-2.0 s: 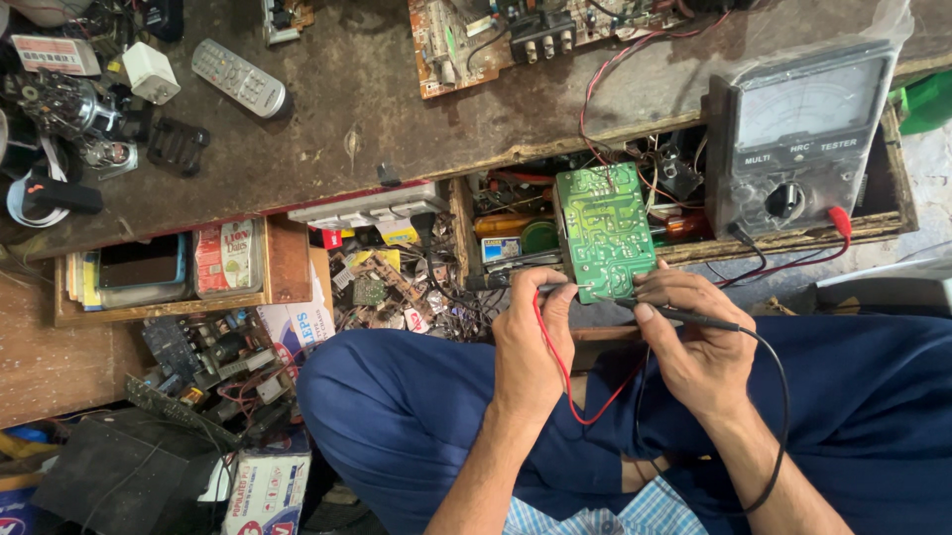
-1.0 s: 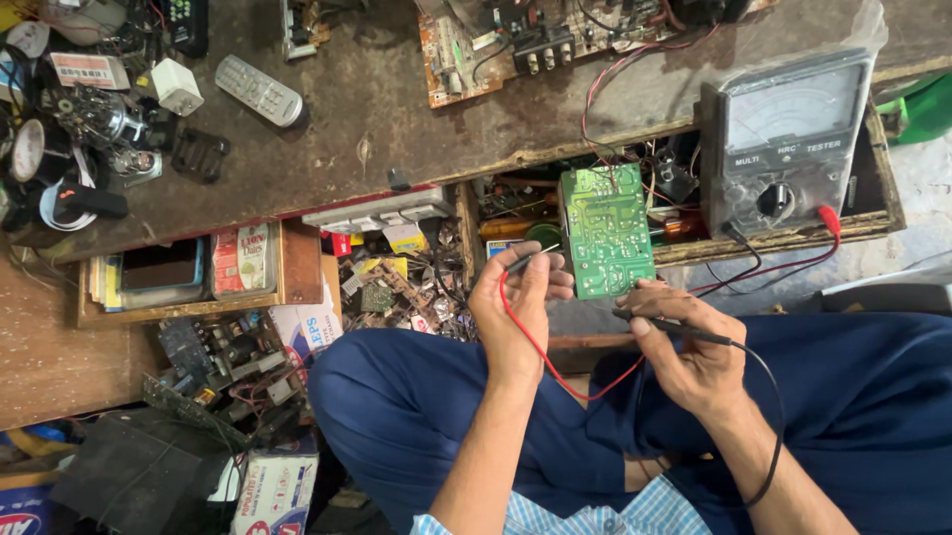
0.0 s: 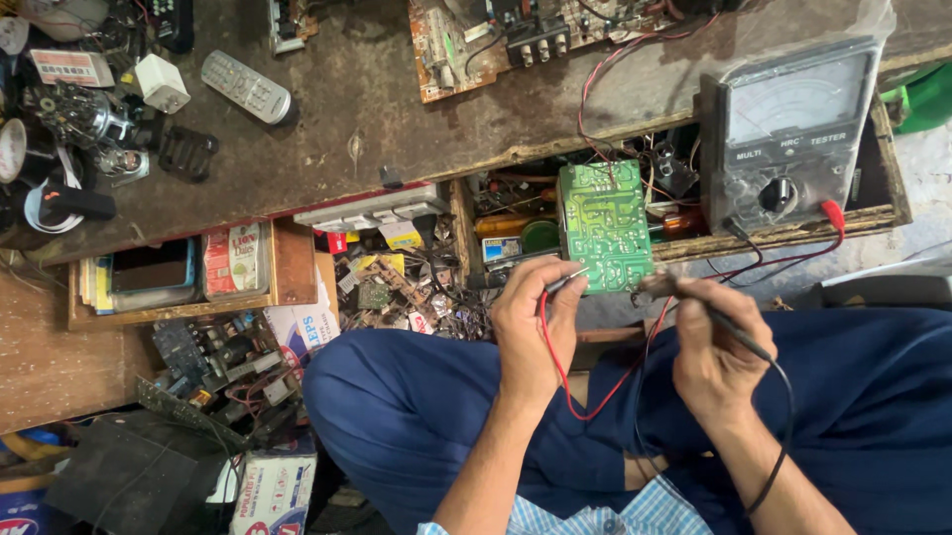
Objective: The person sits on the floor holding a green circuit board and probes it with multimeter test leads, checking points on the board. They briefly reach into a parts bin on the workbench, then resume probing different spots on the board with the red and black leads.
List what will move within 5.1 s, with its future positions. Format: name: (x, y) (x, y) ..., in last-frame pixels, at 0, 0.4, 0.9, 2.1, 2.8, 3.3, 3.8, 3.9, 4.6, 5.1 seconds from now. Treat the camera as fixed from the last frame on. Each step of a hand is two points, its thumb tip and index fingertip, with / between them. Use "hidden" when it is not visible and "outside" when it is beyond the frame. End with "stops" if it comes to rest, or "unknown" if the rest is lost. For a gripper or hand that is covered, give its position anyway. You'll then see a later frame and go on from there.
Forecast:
green circuit board: (605, 227) (606, 227) (610, 243) stops
test probe with red lead: (561, 281) (562, 285) (560, 304) (543, 287) (579, 284) stops
test probe with black lead: (726, 322) (711, 305) (694, 327) (700, 332) (708, 327) (729, 335) (685, 354) (680, 350) (682, 340) (677, 312)
left hand: (582, 280)/(572, 266) (581, 282)/(571, 266) (581, 302)/(571, 286) (553, 293)/(546, 273) (594, 284)/(582, 275) (591, 286)/(577, 274) (591, 285)/(579, 274) (594, 285)/(579, 274) (584, 278)/(572, 268) (587, 280)/(575, 273)
right hand: (686, 297)/(686, 284) (658, 290)/(680, 270) (654, 309)/(674, 306) (654, 312)/(668, 302) (652, 311)/(679, 303) (700, 308)/(713, 294) (642, 323)/(662, 319) (637, 324)/(660, 321) (639, 313)/(663, 309) (633, 288)/(656, 276)

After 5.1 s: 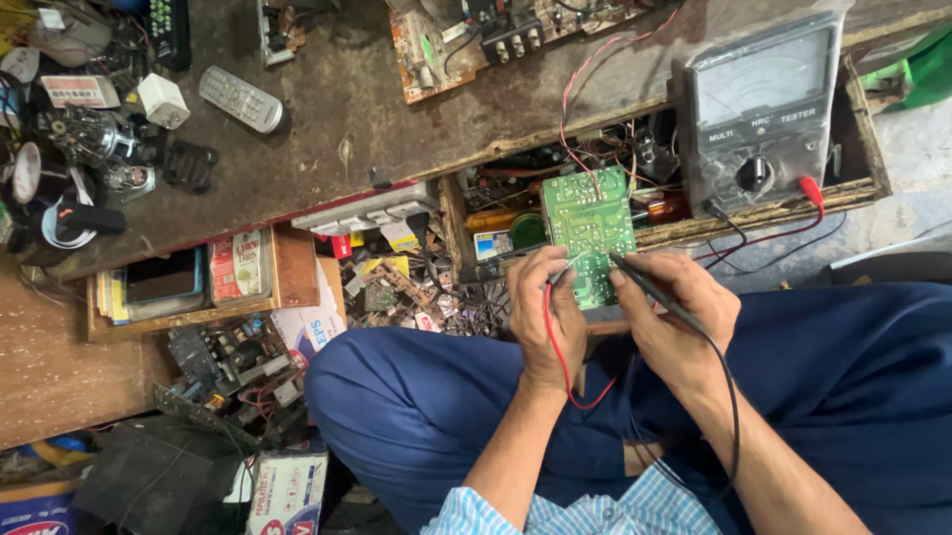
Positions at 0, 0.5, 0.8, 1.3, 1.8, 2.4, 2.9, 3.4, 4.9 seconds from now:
right hand: (616, 273)/(636, 259) (621, 270)/(638, 269) (620, 279)/(642, 282) (617, 272)/(631, 273) stops

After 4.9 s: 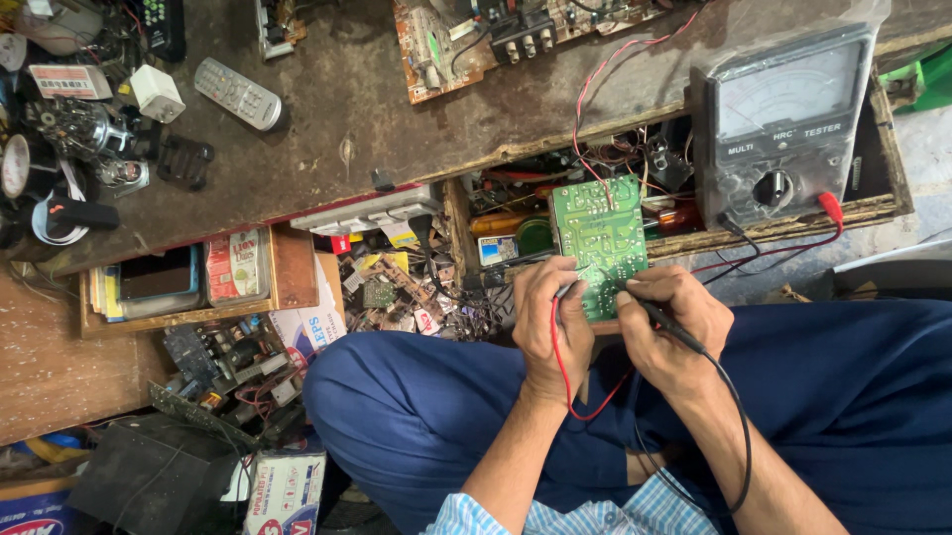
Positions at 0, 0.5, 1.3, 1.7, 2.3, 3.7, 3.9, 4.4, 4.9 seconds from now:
test probe with red lead: (565, 290) (566, 290) (566, 288) (580, 283) stops
test probe with black lead: (669, 322) (667, 321) (688, 343) (689, 339) (700, 329) (685, 314) stops
left hand: (580, 280)/(568, 273) (579, 280)/(569, 273) (577, 280)/(568, 273) (593, 276)/(580, 269) (599, 277)/(586, 268) stops
right hand: (624, 290)/(642, 290) (623, 290)/(641, 290) (648, 307)/(664, 312) (646, 306)/(662, 309) (661, 298)/(678, 303) (646, 286)/(658, 281) stops

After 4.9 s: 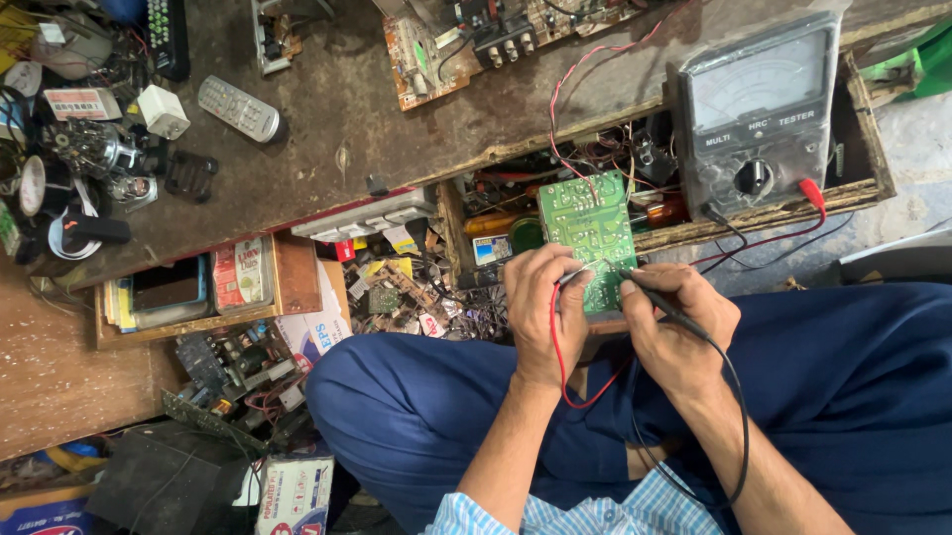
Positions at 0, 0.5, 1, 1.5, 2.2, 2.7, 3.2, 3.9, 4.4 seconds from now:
test probe with red lead: (568, 276) (568, 276) (568, 276) (569, 276) (569, 276) (568, 276) (566, 279) (560, 291) (548, 277)
test probe with black lead: (668, 308) (668, 307) (685, 306) (686, 305) (689, 306) (689, 305) (673, 311) (666, 316) (663, 315)
left hand: (588, 270)/(575, 262) (587, 270)/(574, 262) (588, 271)/(573, 263) (587, 270)/(574, 264) (588, 270)/(573, 264) (588, 270)/(573, 262) (585, 270)/(570, 264) (579, 282)/(561, 276) (565, 267)/(547, 263)
right hand: (627, 278)/(641, 275) (628, 279)/(640, 274) (650, 277)/(662, 276) (650, 276)/(660, 275) (650, 274)/(659, 273) (649, 273)/(659, 274) (634, 284)/(645, 277) (626, 288)/(645, 278) (623, 288)/(641, 276)

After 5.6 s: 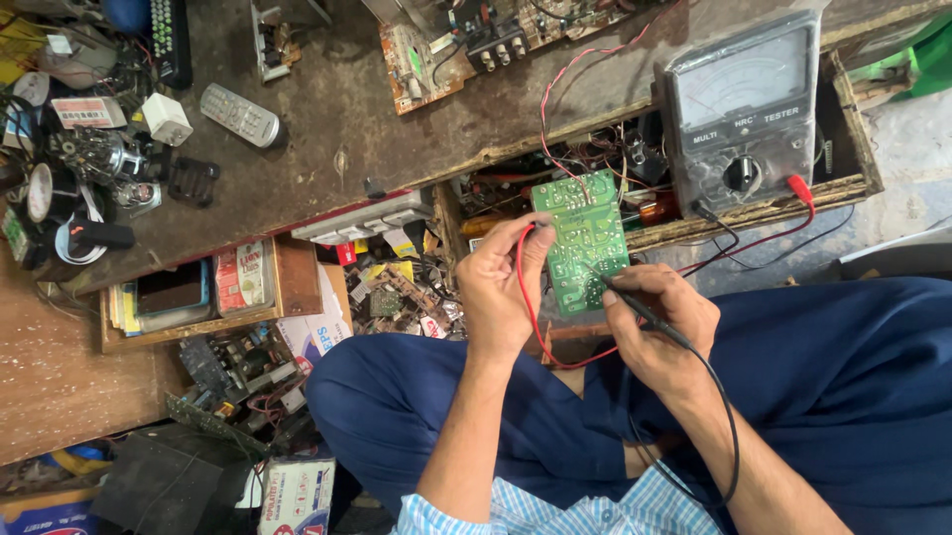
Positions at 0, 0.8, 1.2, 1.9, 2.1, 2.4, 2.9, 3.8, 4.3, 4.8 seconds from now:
test probe with red lead: (535, 227) (556, 230) (556, 229) (554, 228) (553, 232) (555, 230) stops
left hand: (549, 233)/(547, 216) (566, 237)/(561, 209) stops
right hand: (609, 291)/(628, 281) (606, 289)/(623, 281) (598, 286)/(615, 285) (600, 289)/(616, 290) (601, 290)/(618, 291) (600, 289)/(616, 290) (601, 288)/(618, 290) (601, 286)/(620, 287) (596, 288)/(612, 287) (595, 287)/(609, 286)

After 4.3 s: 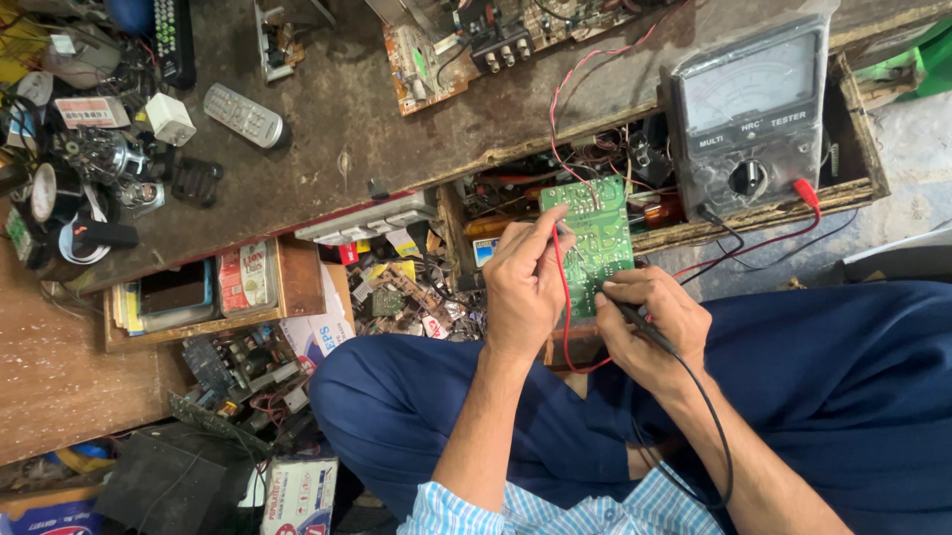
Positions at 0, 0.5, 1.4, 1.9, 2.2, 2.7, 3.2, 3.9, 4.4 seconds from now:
green circuit board: (589, 247) (589, 247) (587, 244) (611, 197) (596, 215) (586, 242) (586, 246) stops
test probe with red lead: (561, 229) (561, 228) (502, 253) (520, 253) (532, 253) (552, 253) (526, 264) (553, 264) (553, 273)
test probe with black lead: (640, 322) (638, 319) (643, 326) (651, 326) (655, 326) (663, 325) (680, 325) (679, 328) (687, 324)
left hand: (562, 236)/(565, 206) (563, 238)/(564, 208) (521, 255)/(518, 231) (630, 186)/(624, 166) unknown
right hand: (601, 291)/(617, 290) (599, 290)/(613, 289) (607, 300)/(618, 293) (661, 264)/(676, 255) (622, 261)/(631, 255) (625, 291)/(625, 279) (634, 300)/(654, 287) (629, 304)/(653, 293) (671, 295)/(648, 268)

